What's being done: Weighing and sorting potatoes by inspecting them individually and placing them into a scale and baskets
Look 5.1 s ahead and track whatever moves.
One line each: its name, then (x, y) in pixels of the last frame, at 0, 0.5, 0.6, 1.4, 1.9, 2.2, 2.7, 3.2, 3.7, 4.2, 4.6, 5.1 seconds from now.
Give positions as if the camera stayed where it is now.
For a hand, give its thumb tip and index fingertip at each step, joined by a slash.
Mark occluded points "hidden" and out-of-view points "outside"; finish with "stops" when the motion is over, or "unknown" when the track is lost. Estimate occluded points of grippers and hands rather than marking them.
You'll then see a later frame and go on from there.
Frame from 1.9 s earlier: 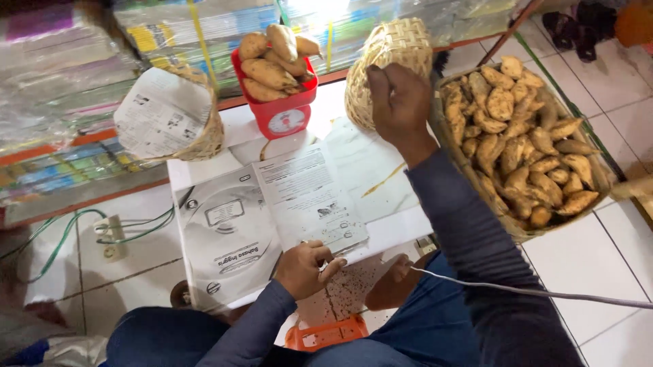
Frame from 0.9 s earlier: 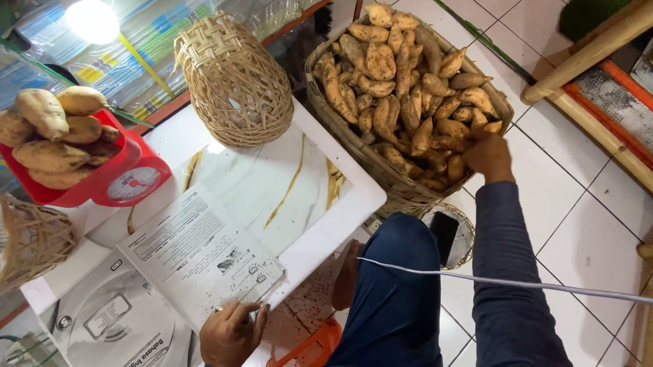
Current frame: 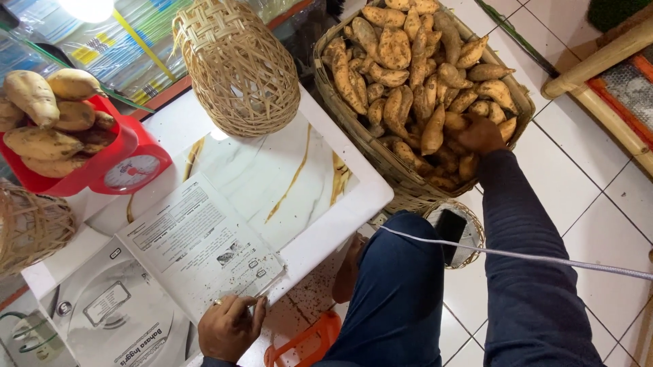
elongated tan sweet potato: (454, 76) (454, 76) (454, 76) (444, 83) (461, 86) (465, 103) (481, 86) (461, 119) (330, 212) (261, 297) (206, 342) (213, 344)
left hand: (267, 299)/(257, 305) (266, 300)/(256, 304) (265, 299)/(255, 304) (264, 298)/(255, 304) (263, 300)/(254, 304) (264, 301)/(255, 304) (263, 302)/(253, 311) (267, 299)/(258, 305) (333, 244)/(322, 211) (283, 312)/(264, 296) (234, 352)/(217, 326) (240, 354)/(234, 323)
right hand: (451, 132)/(463, 115) (431, 96)/(438, 106) (439, 107)/(440, 105) (429, 85)/(454, 86) (461, 91)/(477, 87) (467, 118)/(469, 97) (481, 93)/(474, 75) (468, 116)/(444, 89) (356, 181)/(324, 190) (241, 293)/(246, 292) (185, 344)/(199, 339) (191, 331)/(195, 316)

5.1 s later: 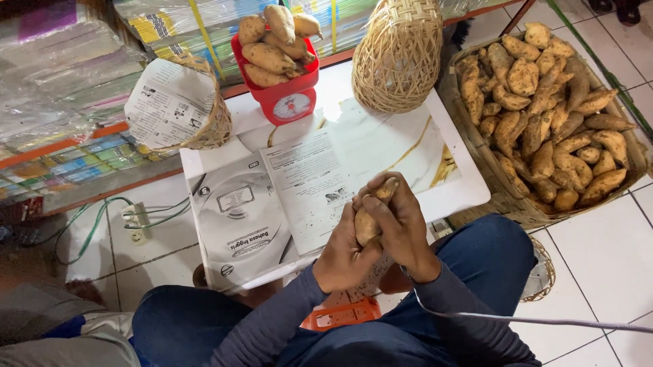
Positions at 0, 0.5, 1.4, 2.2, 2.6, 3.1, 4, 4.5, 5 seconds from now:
elongated tan sweet potato: (372, 214) (371, 225) (380, 221) (373, 226) (371, 219) (359, 207) (365, 208) (329, 187) (348, 209)
left hand: (381, 235)/(381, 212) (366, 232)/(387, 226) (372, 222)/(391, 221) (364, 219)/(388, 224) (372, 225)/(382, 200) (368, 217)/(362, 182) (353, 212)/(361, 183) (335, 201)/(345, 187) (321, 199)/(362, 196)
right hand: (368, 195)/(367, 190) (399, 198)/(374, 174) (417, 180)/(378, 185) (389, 186)/(367, 208) (379, 186)/(364, 202) (385, 199)/(368, 181) (399, 173)/(370, 183) (346, 228)/(349, 215) (336, 234)/(368, 160)

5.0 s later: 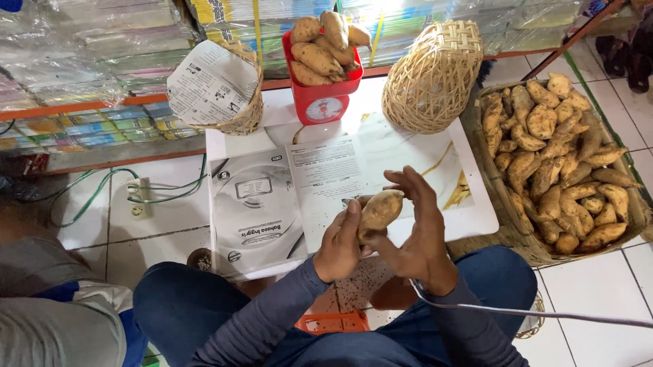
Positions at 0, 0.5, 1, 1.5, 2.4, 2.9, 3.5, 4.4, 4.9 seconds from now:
elongated tan sweet potato: (380, 212) (381, 216) (392, 208) (393, 209) (383, 206) (385, 204) (383, 210) (372, 198) (368, 197)
left hand: (354, 199)/(389, 204) (360, 212)/(393, 195) (389, 228)/(390, 186) (396, 231)/(391, 190) (359, 201)/(388, 221) (369, 202)/(372, 228) (367, 199)/(377, 237) (361, 200)/(380, 216) (345, 184)/(388, 202)
right hand: (366, 233)/(410, 168) (413, 176)/(384, 193) (422, 164)/(393, 188) (418, 163)/(395, 191) (378, 190)/(383, 177) (385, 177)/(377, 182) (417, 167)/(378, 183) (398, 181)/(355, 182) (358, 198)/(371, 175)

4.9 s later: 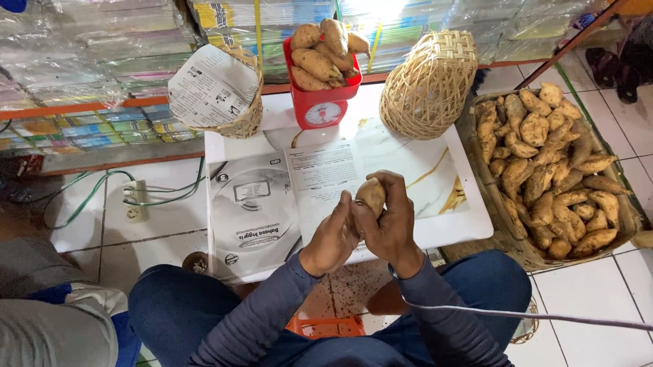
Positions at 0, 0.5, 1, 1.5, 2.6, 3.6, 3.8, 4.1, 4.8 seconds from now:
elongated tan sweet potato: (369, 200) (353, 194) (349, 186) (343, 184) (350, 194) (330, 107) (314, 79) (305, 68) (298, 66)
left hand: (348, 186)/(389, 205) (335, 171)/(366, 181) (347, 184)/(347, 168) (336, 178)/(340, 155) (352, 188)/(339, 162) (324, 210)/(324, 194) stops
right hand: (360, 200)/(373, 178) (344, 208)/(361, 165) (354, 204)/(357, 165) (365, 194)/(352, 170) (345, 207)/(364, 180) (329, 123)/(331, 94) (317, 91)/(320, 64) (297, 68)/(310, 47) (287, 51)/(294, 40)

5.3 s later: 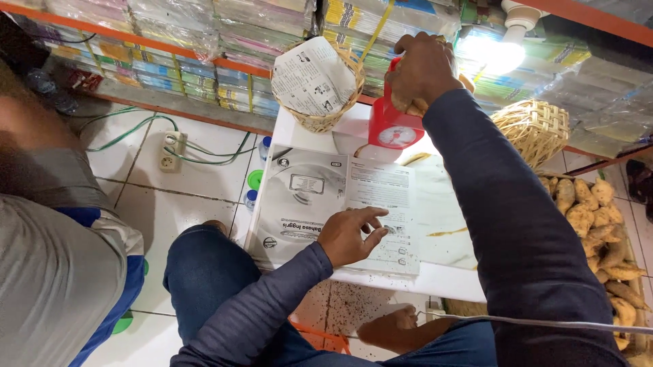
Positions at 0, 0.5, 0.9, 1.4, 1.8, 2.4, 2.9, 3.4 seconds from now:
elongated tan sweet potato: (400, 87) (399, 90) (404, 87) (405, 94) (406, 94) (408, 96) (409, 93) (405, 65)
right hand: (386, 78)/(396, 51) (388, 74)/(399, 53) (403, 71)/(404, 55) (407, 84)/(416, 70) (408, 88)/(418, 71) (409, 96)/(413, 72) (408, 88)/(417, 73) (397, 61)/(413, 46)

